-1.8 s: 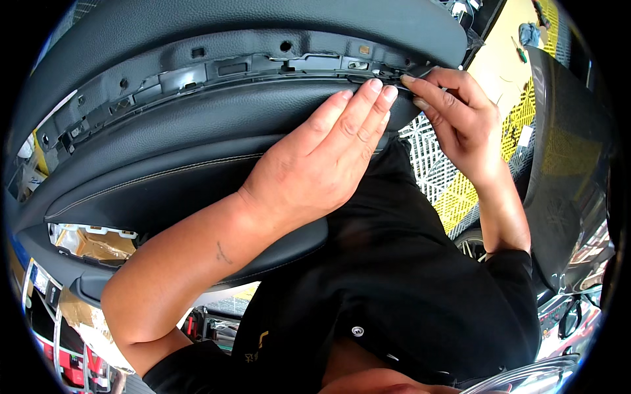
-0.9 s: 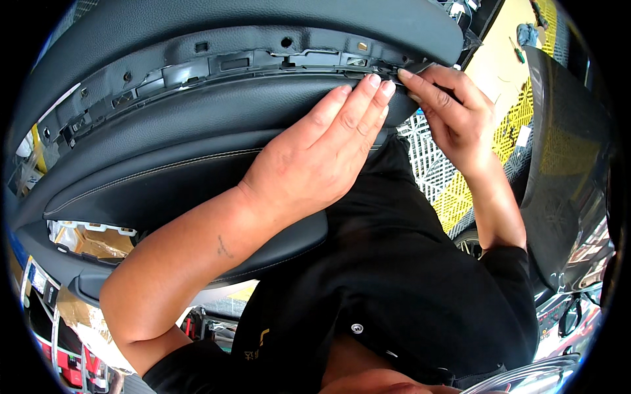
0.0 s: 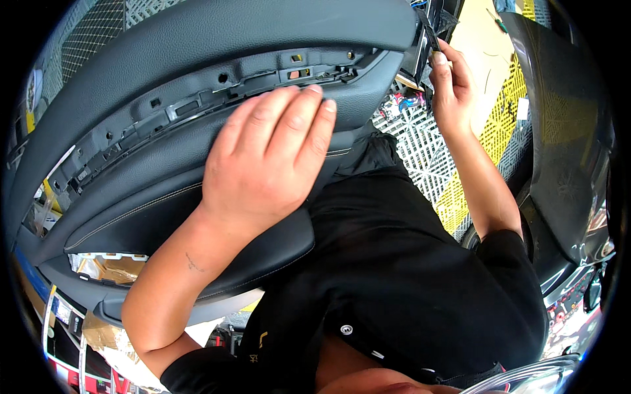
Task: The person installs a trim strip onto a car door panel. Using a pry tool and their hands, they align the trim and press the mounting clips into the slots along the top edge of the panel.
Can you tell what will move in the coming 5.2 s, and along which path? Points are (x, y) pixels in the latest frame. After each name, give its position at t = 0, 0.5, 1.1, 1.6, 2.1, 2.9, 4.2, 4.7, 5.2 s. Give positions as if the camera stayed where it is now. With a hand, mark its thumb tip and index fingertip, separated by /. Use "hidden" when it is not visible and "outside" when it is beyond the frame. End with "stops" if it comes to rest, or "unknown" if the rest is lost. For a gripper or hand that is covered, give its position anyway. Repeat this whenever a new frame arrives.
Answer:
black car door panel: (197, 156) (237, 138) (212, 135) (200, 140) (183, 153) (179, 144) (186, 140) (186, 139) (189, 134)
black and yellow pry tool: (430, 34) (394, 79) (378, 63) hidden hidden hidden (368, 40) stops
glossy black trim piece with chrome edge: hidden (421, 36) (421, 36) (421, 36) (421, 36) (421, 36) (423, 32) (426, 31) (453, 36)
left hand: (307, 137)/(328, 103) (271, 140)/(298, 97) (162, 170)/(132, 134) (182, 251)/(157, 228) (182, 262)/(170, 242) (182, 258)/(171, 240) (172, 263)/(170, 245) stops
right hand: (434, 56)/(428, 40) (394, 83)/(398, 86) (380, 71)/(379, 80) (355, 35)/(364, 27) (326, 10)/(333, 15) (398, 13)/(397, 12) (408, 65)/(426, 70) (408, 65)/(424, 68) (452, 67)/(450, 71)

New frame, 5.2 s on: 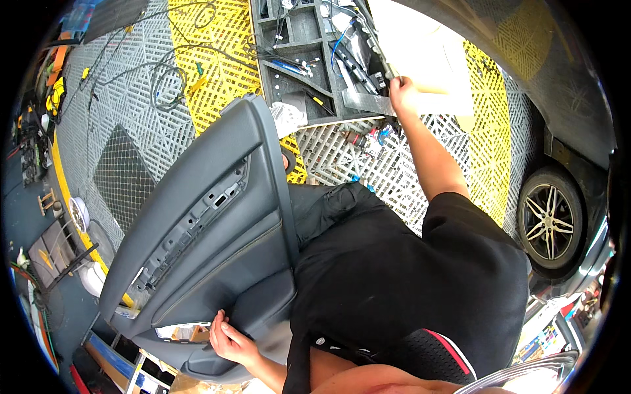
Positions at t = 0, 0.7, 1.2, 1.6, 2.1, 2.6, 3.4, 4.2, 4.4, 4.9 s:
black car door panel: (212, 244) (210, 247) (204, 251) (212, 248) (213, 244) (214, 244) (213, 249) (214, 252) (214, 249) (207, 260)
glossy black trim piece with chrome edge: (378, 47) (365, 55) (365, 46) (404, 39) (411, 56) stops
left hand: (221, 324)/(219, 314) (223, 323)/(222, 315) (224, 322)/(222, 313) (223, 325)/(221, 315) (220, 324)/(219, 314) (220, 324)/(219, 314) (226, 322)/(222, 313) (246, 318)/(232, 309) (238, 317)/(228, 306) (233, 336)/(234, 328)
right hand: (393, 77)/(398, 80) (383, 99)/(393, 89) (381, 84)/(395, 82) (403, 76)/(419, 77) (401, 84)/(416, 86) (369, 95)/(381, 93) (392, 40)/(396, 44) unknown

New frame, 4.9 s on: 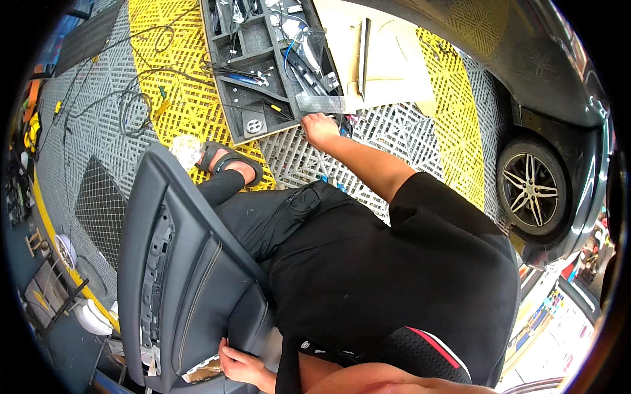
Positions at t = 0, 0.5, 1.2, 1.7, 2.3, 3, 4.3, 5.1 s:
black car door panel: (187, 276) (195, 307) (196, 305) (204, 306) (201, 302) (184, 299) (189, 314) (200, 323)
long thin black strip: hidden hidden hidden hidden hidden (159, 65) (208, 99) (200, 94)
left hand: (222, 348)/(223, 341) (239, 359)/(241, 351) (245, 359)/(247, 348) (251, 359)/(254, 351) (242, 356)/(247, 348) (200, 343)/(210, 339) (213, 359)/(212, 352) (225, 365)/(222, 360)
right hand: (304, 127)/(306, 124) (307, 125)/(307, 122) (272, 131)/(278, 129) (281, 130)/(283, 127) (203, 77)/(207, 73) (175, 66)/(182, 60) (209, 107)/(218, 102) (199, 99)/(205, 98)

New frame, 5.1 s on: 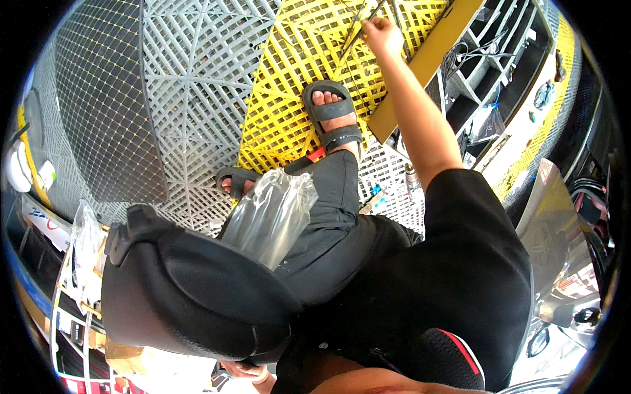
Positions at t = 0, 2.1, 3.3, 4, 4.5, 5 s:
black car door panel: (197, 295) (169, 317) (185, 295) (196, 267) (197, 309) (198, 315)
long thin black strip: (367, 20) (365, 93) (376, 73) (455, 48) (465, 37) hidden
left hand: (243, 362)/(228, 350) (248, 358)/(231, 355) (235, 353)/(227, 338) (234, 351)/(228, 333) (236, 334)/(231, 323) (237, 335)/(232, 324)
right hand: (360, 23)/(365, 27) (356, 112)/(354, 112) (348, 138)/(347, 130) (386, 109)/(389, 108) (392, 87)/(397, 90) (591, 138)/(590, 131)

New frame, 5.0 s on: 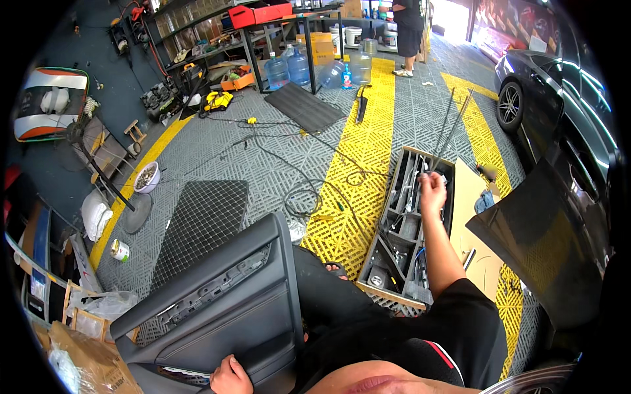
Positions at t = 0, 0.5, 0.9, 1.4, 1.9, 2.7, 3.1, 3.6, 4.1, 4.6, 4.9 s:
black car door panel: (222, 313) (230, 308) (225, 302) (227, 302) (228, 303) (221, 294) (239, 288) (239, 314) (231, 325) (242, 307) (239, 300)
long thin black strip: (452, 133) (437, 184) (425, 206) (428, 196) (392, 91) outside (359, 0) (238, 224) (254, 259) (259, 242) (263, 231)
left hand: (230, 359)/(231, 357) (232, 354)/(233, 353) (228, 350)/(228, 350) (233, 348)/(232, 348) (250, 336)/(247, 337) (262, 328)/(251, 322) (260, 330)/(256, 320) (263, 341)/(255, 331) (267, 349)/(257, 339) (263, 304)/(259, 288) (281, 291)/(279, 280)
right hand: (424, 176)/(426, 175) (421, 222)/(423, 225) (417, 249)/(417, 251) (422, 233)/(423, 232) (401, 122)/(399, 129) (362, 10)/(367, 14) (362, 7)/(364, 13) (308, 238)/(309, 225) (307, 275)/(302, 270) (326, 257)/(324, 253) (318, 259)/(318, 254)

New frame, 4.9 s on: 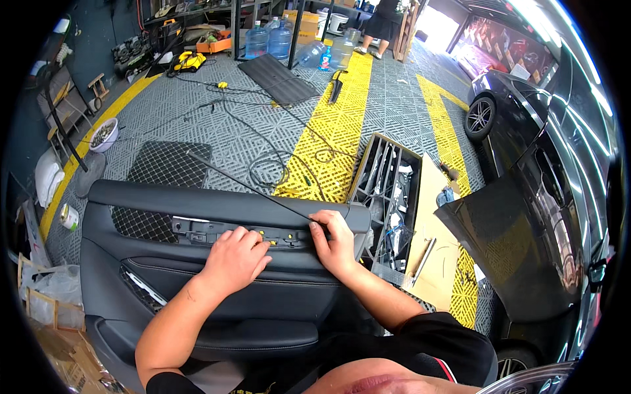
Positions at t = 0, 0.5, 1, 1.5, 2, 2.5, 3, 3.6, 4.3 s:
black car door panel: (217, 271) (224, 280) (224, 289) (228, 285) (238, 276) (283, 281) (170, 388) outside outside
long thin black strip: (251, 187) (492, 207) (394, 172) hidden hidden hidden (157, 210) (122, 231) (134, 210)
left hand: (267, 259)/(265, 247) (266, 256)/(263, 244) (155, 199)/(153, 194) (154, 205)/(142, 213) (166, 225)/(158, 238) (125, 200)/(134, 191) (78, 209)/(99, 198) (58, 218)/(82, 207) (53, 223)/(79, 211)
right hand: (312, 223)/(313, 217) (417, 189)/(422, 182) (371, 189)/(368, 173) (381, 190)/(383, 181) (319, 215)/(317, 210) (266, 179)/(259, 168) (221, 177)/(209, 171) (183, 185)/(177, 178) (190, 168)/(182, 162)

